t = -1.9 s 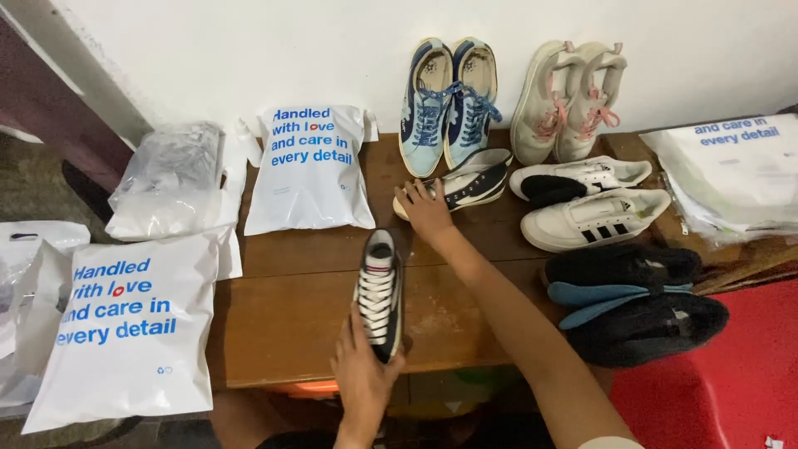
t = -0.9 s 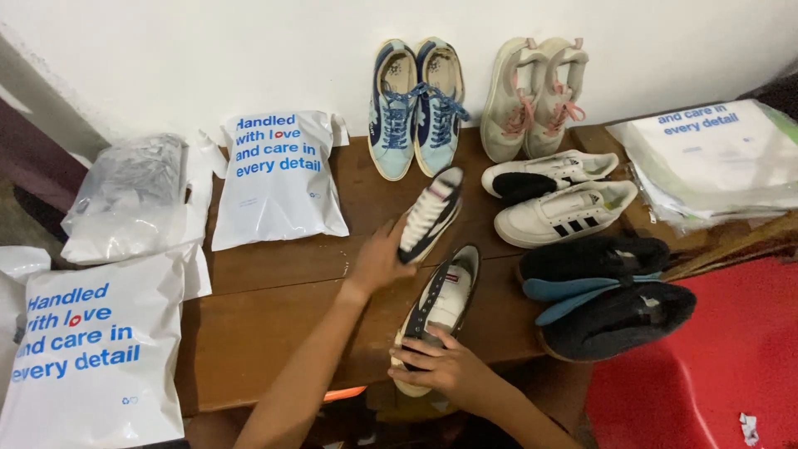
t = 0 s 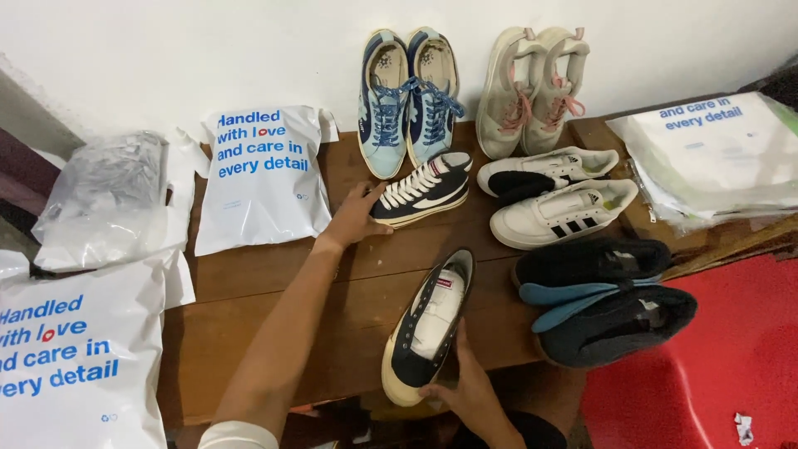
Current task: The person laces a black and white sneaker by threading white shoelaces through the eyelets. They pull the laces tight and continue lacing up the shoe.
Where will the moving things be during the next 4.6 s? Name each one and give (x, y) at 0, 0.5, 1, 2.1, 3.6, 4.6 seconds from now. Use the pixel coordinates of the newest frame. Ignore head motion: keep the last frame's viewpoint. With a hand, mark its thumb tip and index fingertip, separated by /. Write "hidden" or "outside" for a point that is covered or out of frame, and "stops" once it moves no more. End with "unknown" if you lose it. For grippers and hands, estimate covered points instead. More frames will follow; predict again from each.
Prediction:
black and white sneaker with red tongue label: (428, 327) (417, 326) (352, 331) (345, 332) (344, 338) (341, 343)
left hand: (391, 232)/(386, 183) (399, 277)/(379, 238) (361, 341)/(330, 301) (351, 350)/(354, 335) (350, 356)/(351, 346) (347, 355)/(347, 333)
right hand: (418, 389)/(464, 318) (421, 389)/(448, 307) (375, 317)/(369, 301) (366, 357)/(353, 342) (458, 291)/(442, 275) (376, 322)/(385, 331)

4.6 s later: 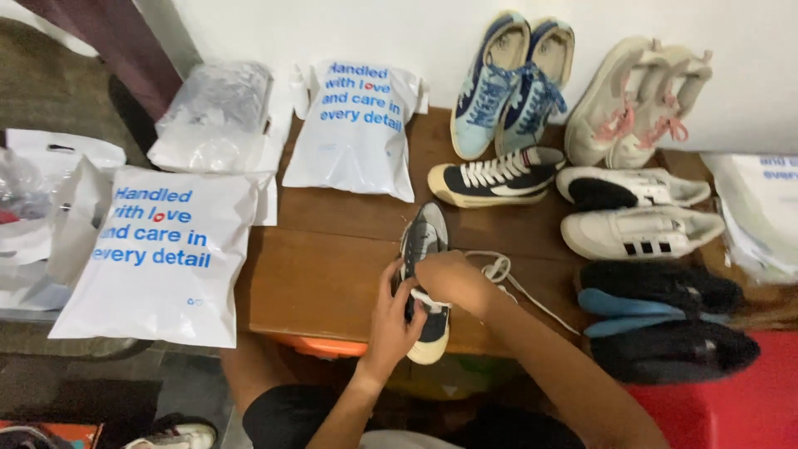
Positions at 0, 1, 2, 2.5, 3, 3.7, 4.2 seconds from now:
black and white sneaker with red tongue label: (426, 282) (426, 280) (433, 255) (435, 255) (439, 257) (435, 262) (435, 262)
white shoelace: (503, 274) (503, 274) (503, 274) (503, 274) (503, 274) (501, 282) (518, 266)
left hand: (416, 300)/(421, 281) (411, 298)/(418, 263) (424, 272)/(414, 239) (425, 272)/(419, 239) (423, 278)/(423, 240) (429, 280)/(421, 250) (495, 245)/(484, 268)
right hand: (435, 284)/(443, 294) (432, 231)/(433, 231) (442, 265)/(455, 240) (446, 271)/(459, 245) (446, 274)/(461, 247) (528, 288)/(528, 288) (560, 252)/(546, 238)

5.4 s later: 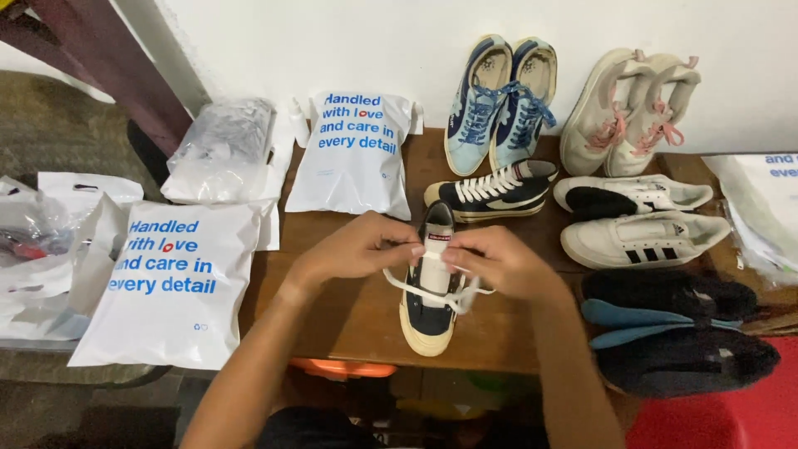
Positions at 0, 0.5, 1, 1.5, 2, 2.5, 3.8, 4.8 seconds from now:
white shoelace: (443, 291) (470, 254) (498, 263) (472, 287) (346, 299) (321, 298) (347, 301) (343, 302)
left hand: (422, 251)/(415, 266) (353, 246)/(343, 265) (316, 253)/(315, 268) (382, 267)/(398, 236) (286, 253)/(297, 228) (417, 279)/(412, 289) (440, 313)/(444, 305) (443, 311)/(446, 310)
right hand: (443, 256)/(446, 274) (596, 251)/(607, 276) (687, 260)/(686, 283) (499, 266)/(498, 282) (385, 238)/(377, 235) (432, 271)/(413, 264) (461, 322)/(461, 305) (453, 315)/(460, 303)

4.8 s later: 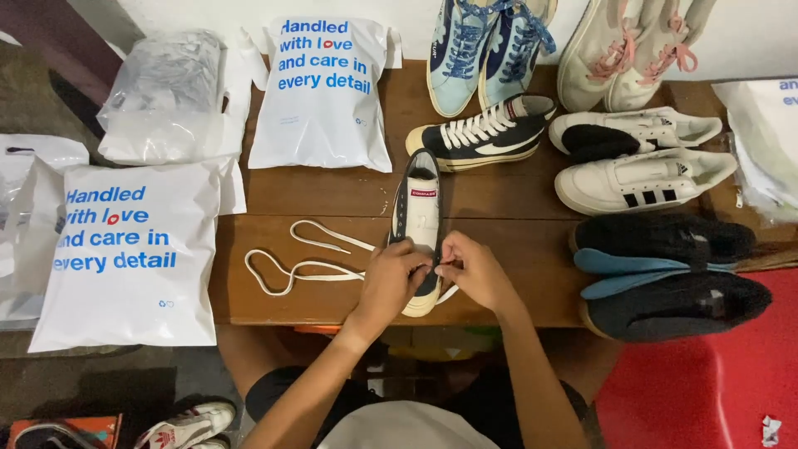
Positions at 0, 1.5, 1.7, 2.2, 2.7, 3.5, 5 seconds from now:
white shoelace: (320, 267) (323, 271) (322, 271) (329, 268) (328, 270) (335, 272) (417, 265)
left hand: (430, 270)/(432, 269) (382, 254)/(397, 252) (390, 239)/(391, 242) (420, 315)/(429, 307) (416, 316)/(436, 297) (416, 322)/(427, 302) (383, 263)/(377, 273)
right hand: (440, 274)/(447, 260) (426, 302)/(416, 296) (429, 303)/(421, 299) (415, 249)/(413, 249) (417, 238)/(418, 243) (471, 167)/(472, 161) (482, 274)/(475, 266)

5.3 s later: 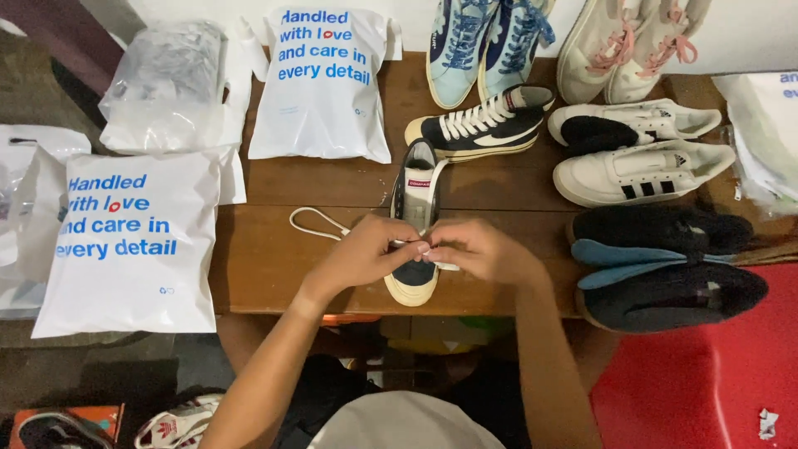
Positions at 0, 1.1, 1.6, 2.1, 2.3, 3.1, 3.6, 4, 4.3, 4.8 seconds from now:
white shoelace: (418, 246) (442, 246) (459, 250) (473, 251) (472, 254) (455, 278) (486, 269) stops
left hand: (422, 248)/(416, 261) (439, 242)/(424, 254) (350, 247)/(350, 265) (331, 263)/(338, 258) (304, 258)/(334, 229) (388, 261)/(385, 256) (393, 252)/(390, 253) (399, 258)/(395, 255) (406, 262)/(397, 243) (402, 262)/(407, 247)
right hand: (433, 258)/(433, 258) (438, 250)/(427, 250) (554, 252)/(528, 248) (605, 247)/(596, 271) (593, 259)/(575, 257) (438, 259)/(431, 255) (413, 260)/(405, 255) (410, 260)/(403, 252) (409, 259)/(402, 255) (427, 255)/(423, 261)

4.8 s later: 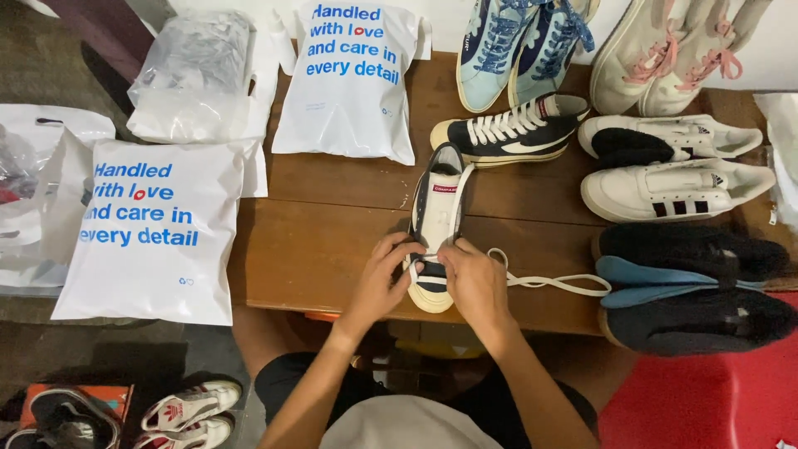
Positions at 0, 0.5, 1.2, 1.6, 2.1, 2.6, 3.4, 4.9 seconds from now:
white shoelace: (509, 277) (491, 271) (484, 277) (489, 281) (490, 281) (494, 287) (483, 279) hidden
left hand: (420, 265)/(426, 250) (410, 267)/(422, 250) (407, 269)/(423, 251) (388, 234)/(399, 221) (439, 153)/(435, 150) (461, 164)/(461, 157) (440, 303)/(401, 249) (428, 295)/(392, 245)
right hand: (445, 259)/(441, 265) (503, 234)/(502, 235) (443, 114)/(445, 123) (497, 125)/(495, 123) (470, 161)/(473, 159) (461, 167)/(469, 158) (475, 169)/(477, 167) unknown

